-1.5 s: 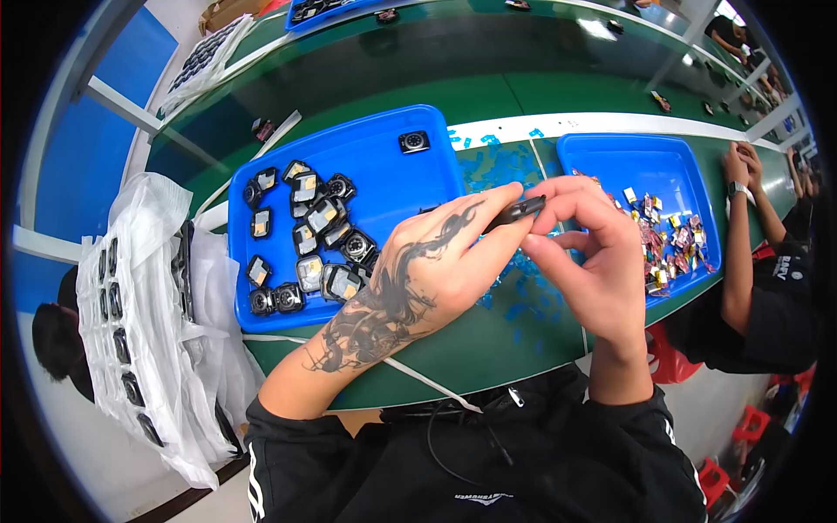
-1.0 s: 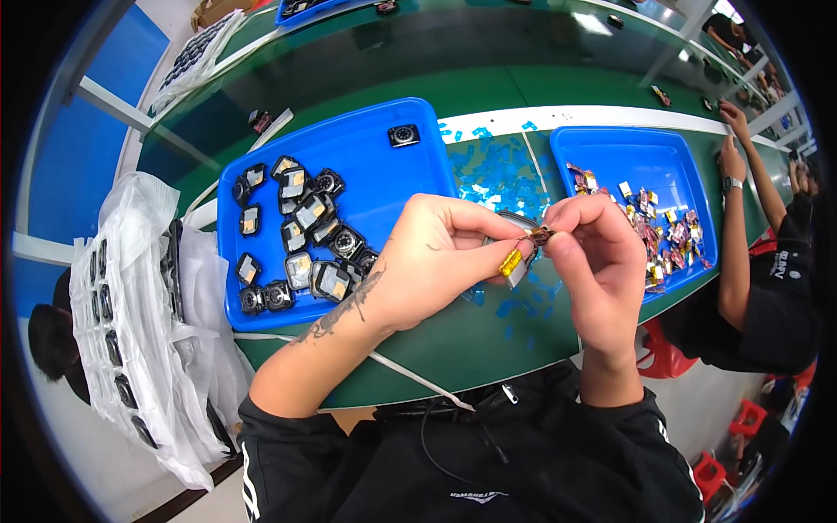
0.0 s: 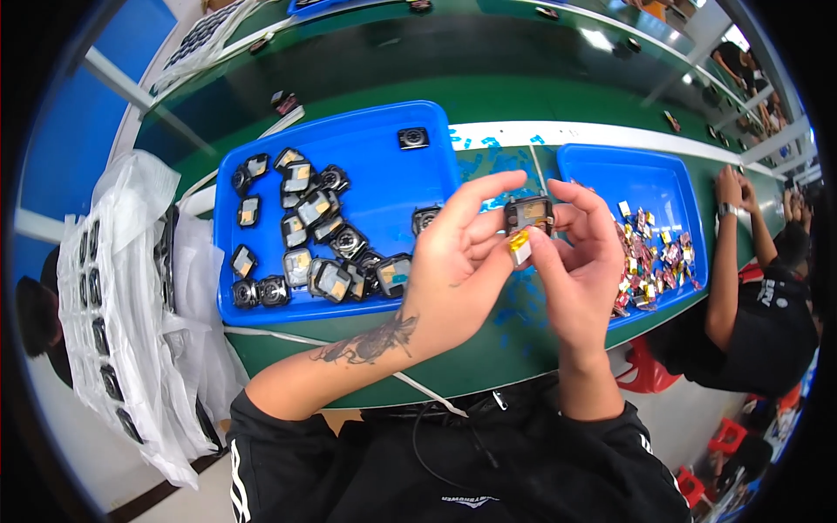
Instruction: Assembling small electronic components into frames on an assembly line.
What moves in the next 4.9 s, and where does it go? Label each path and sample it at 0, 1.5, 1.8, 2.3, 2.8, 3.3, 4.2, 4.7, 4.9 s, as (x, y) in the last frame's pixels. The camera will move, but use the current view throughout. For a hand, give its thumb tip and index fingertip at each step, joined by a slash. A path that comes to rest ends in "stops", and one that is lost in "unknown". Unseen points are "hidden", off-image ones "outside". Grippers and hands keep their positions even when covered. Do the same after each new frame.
black watch case: (528, 214) (598, 93) stops
red circuit board with battery: (524, 242) (591, 90) stops
black watch case: (426, 220) (439, 192) (512, 180) (485, 180) (471, 193) (487, 195) (504, 229) (509, 228) (514, 241)
red circuit board with battery: hidden hidden hidden (610, 229) (621, 233) (556, 249) (538, 270) (540, 269) (552, 270)
left hand: (515, 245)/(511, 169) (406, 165)/(390, 174) (486, 190)/(509, 214) (488, 192)/(494, 187) (469, 185)/(482, 181) (493, 211)/(502, 197) (532, 262)/(543, 234) (524, 268)/(536, 246) (525, 270)/(540, 251)
right hand: (526, 235)/(551, 185) (439, 218)/(448, 201) (519, 242)/(525, 220) (612, 227)/(616, 221) (641, 219)/(641, 213) (583, 227)/(587, 217) (562, 244)/(572, 230) (563, 252)/(565, 257) (554, 243)/(555, 247)

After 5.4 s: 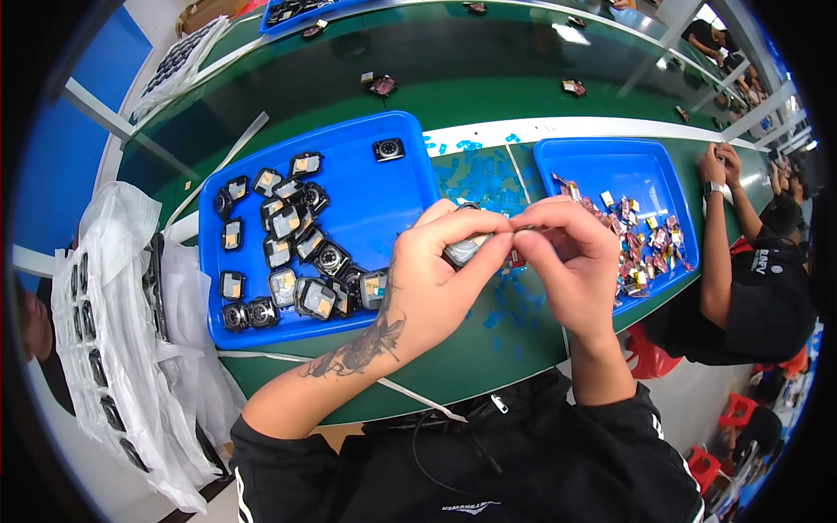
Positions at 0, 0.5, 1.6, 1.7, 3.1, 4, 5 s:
black watch case: (467, 246) (484, 204) (532, 210) (534, 211) (528, 228) (509, 227) (488, 67)
red circuit board with battery: (514, 258) (490, 253) (533, 261) (535, 261) (542, 251) (514, 246) (479, 62)
black watch case: (412, 240) (412, 240) (412, 240) (412, 240) (412, 240) (412, 240) (476, 247)
left hand: (501, 241)/(503, 213) (485, 222)/(487, 188) (497, 253)/(504, 217) (498, 255)/(505, 217) (499, 269)/(511, 253) (503, 261)/(522, 216) (414, 249)/(411, 215)
right hand: (521, 238)/(519, 218) (503, 245)/(493, 222) (518, 236)/(527, 232) (518, 236)/(529, 233) (543, 263)/(543, 241) (520, 248)/(550, 198) (495, 75)/(501, 66)

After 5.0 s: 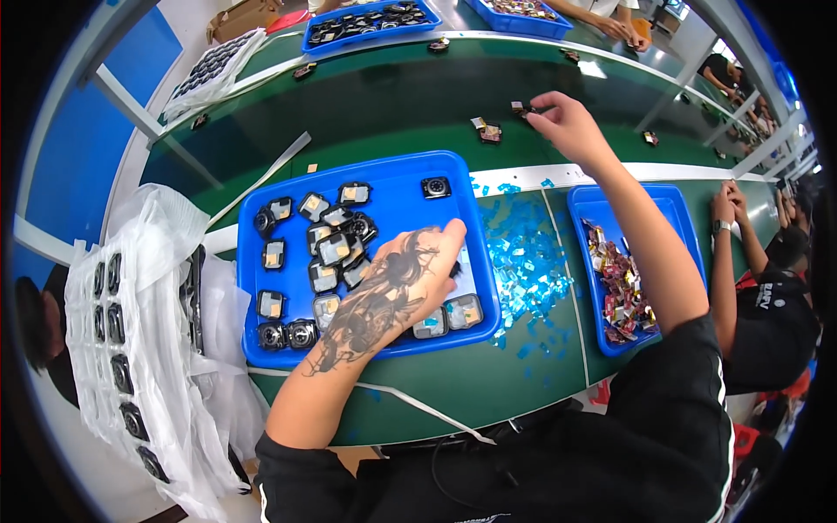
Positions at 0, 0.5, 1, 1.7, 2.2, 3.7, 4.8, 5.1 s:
black watch case: (526, 112) (583, 126) stops
red circuit board with battery: (518, 107) (575, 120) stops
black watch case: (514, 280) (543, 285) (516, 278) (522, 252) (526, 265) (523, 273) (521, 268) (531, 291)
red circuit board with battery: hidden hidden hidden (582, 263) (574, 265) (561, 307) (557, 311) (556, 338)
left hand: (452, 282)/(453, 250) (532, 294)/(554, 274) (527, 273)/(531, 262) (550, 305)/(553, 268) (558, 312)/(562, 284) (551, 299)/(552, 289) (548, 292)/(549, 294) (552, 321)/(551, 317)
right hand: (529, 118)/(532, 109) (553, 276)/(544, 263) (591, 225)/(589, 208) (597, 251)/(580, 234) (581, 249)/(577, 218) (565, 313)/(574, 303) (625, 243)/(631, 235) (577, 316)/(573, 293)

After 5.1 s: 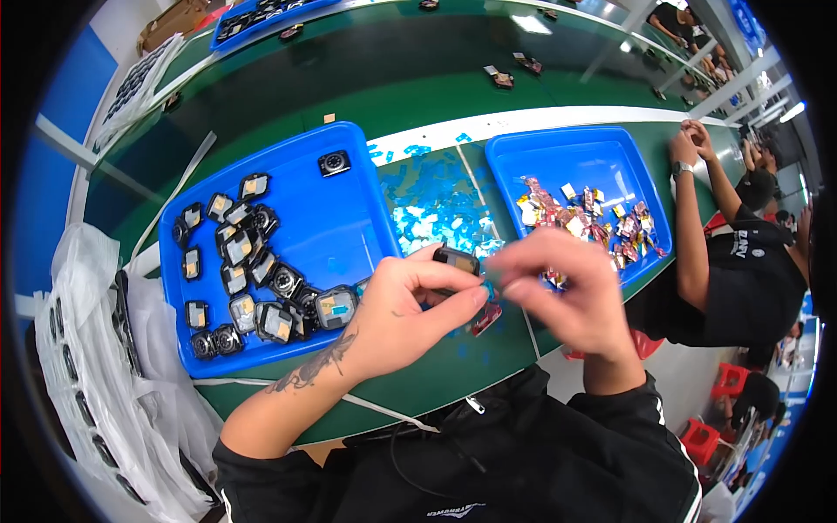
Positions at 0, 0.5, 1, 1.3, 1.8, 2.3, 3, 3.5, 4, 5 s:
black watch case: (456, 261) (448, 257) (440, 258) (450, 266) (450, 233) (457, 234) (451, 221) (452, 246) (471, 255) (440, 244)
red circuit board with battery: (487, 315) (479, 281) (473, 269) (483, 287) (450, 298) (457, 283) (469, 259) (478, 277) (473, 249) (442, 252)
left hand: (478, 297)/(481, 291) (479, 305)/(479, 286) (480, 289)/(483, 277) (482, 296)/(490, 290) (449, 264)/(451, 196) (452, 271)/(457, 200) (450, 254)/(430, 169) (448, 272)/(471, 247) (471, 285)/(474, 268) (445, 270)/(443, 195)
right hand: (509, 288)/(499, 263) (486, 278)/(495, 268) (524, 247)/(517, 230) (492, 291)/(485, 273) (470, 255)/(466, 238) (468, 255)/(470, 244) (495, 265)/(503, 228) (493, 281)/(492, 264) (492, 275)/(510, 253) (458, 258)/(476, 210)

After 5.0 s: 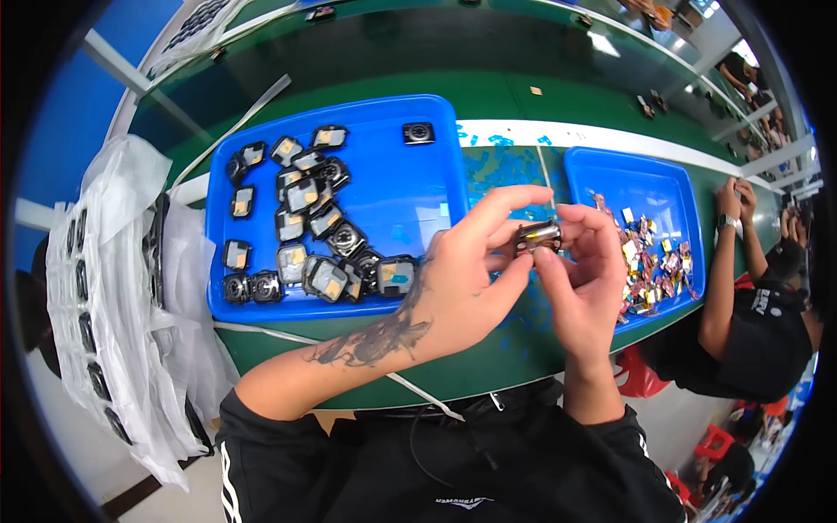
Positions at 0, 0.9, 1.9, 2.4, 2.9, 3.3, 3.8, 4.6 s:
black watch case: (538, 235) (611, 99) stops
red circuit board with battery: (538, 243) (602, 89) stops
black watch case: (309, 160) (322, 160) (557, 228) (561, 231) (559, 235) (558, 238) (561, 211) (552, 230)
red circuit board with battery: hidden hidden (555, 254) (557, 272) (554, 286) (554, 287) (559, 258) (550, 251)
left hand: (526, 262)/(542, 190) (324, 175)/(326, 151) (544, 254)/(554, 208) (544, 260)/(557, 209) (541, 262)/(556, 215) (535, 262)/(552, 219) (538, 245)/(566, 206) (545, 275)/(558, 244)
right hand: (536, 254)/(563, 213) (600, 96)/(607, 99) (562, 260)/(566, 239) (564, 253)/(568, 240) (557, 254)/(572, 249) (552, 248)/(588, 232) (574, 261)/(576, 247) (559, 269)/(584, 243)

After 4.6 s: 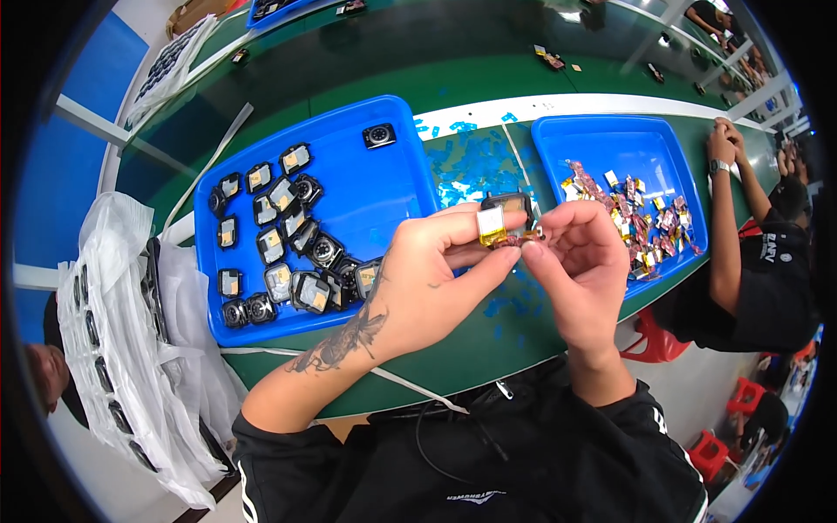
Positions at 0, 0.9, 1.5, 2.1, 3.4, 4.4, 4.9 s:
black watch case: (507, 209) (524, 225) (438, 74) (516, 63) stops
red circuit board with battery: (507, 231) (511, 238) (423, 77) (504, 58) stops
black watch case: (282, 196) (282, 196) (288, 190) (294, 185) (485, 233) (488, 245) (458, 223)
red circuit board with battery: hidden hidden hidden hidden (525, 222) (530, 264) (505, 244)
left hand: (509, 256)/(519, 222) (497, 233)/(497, 177) (288, 180)/(268, 159) (280, 199)/(291, 172) (501, 258)/(530, 235) (505, 266)/(515, 251) (498, 241)/(505, 215)
right hand: (524, 248)/(546, 216) (507, 223)/(535, 183) (449, 96)/(467, 64) (532, 58)/(535, 58) (535, 222)/(524, 219) (523, 232)/(521, 252) (517, 236)/(514, 215)

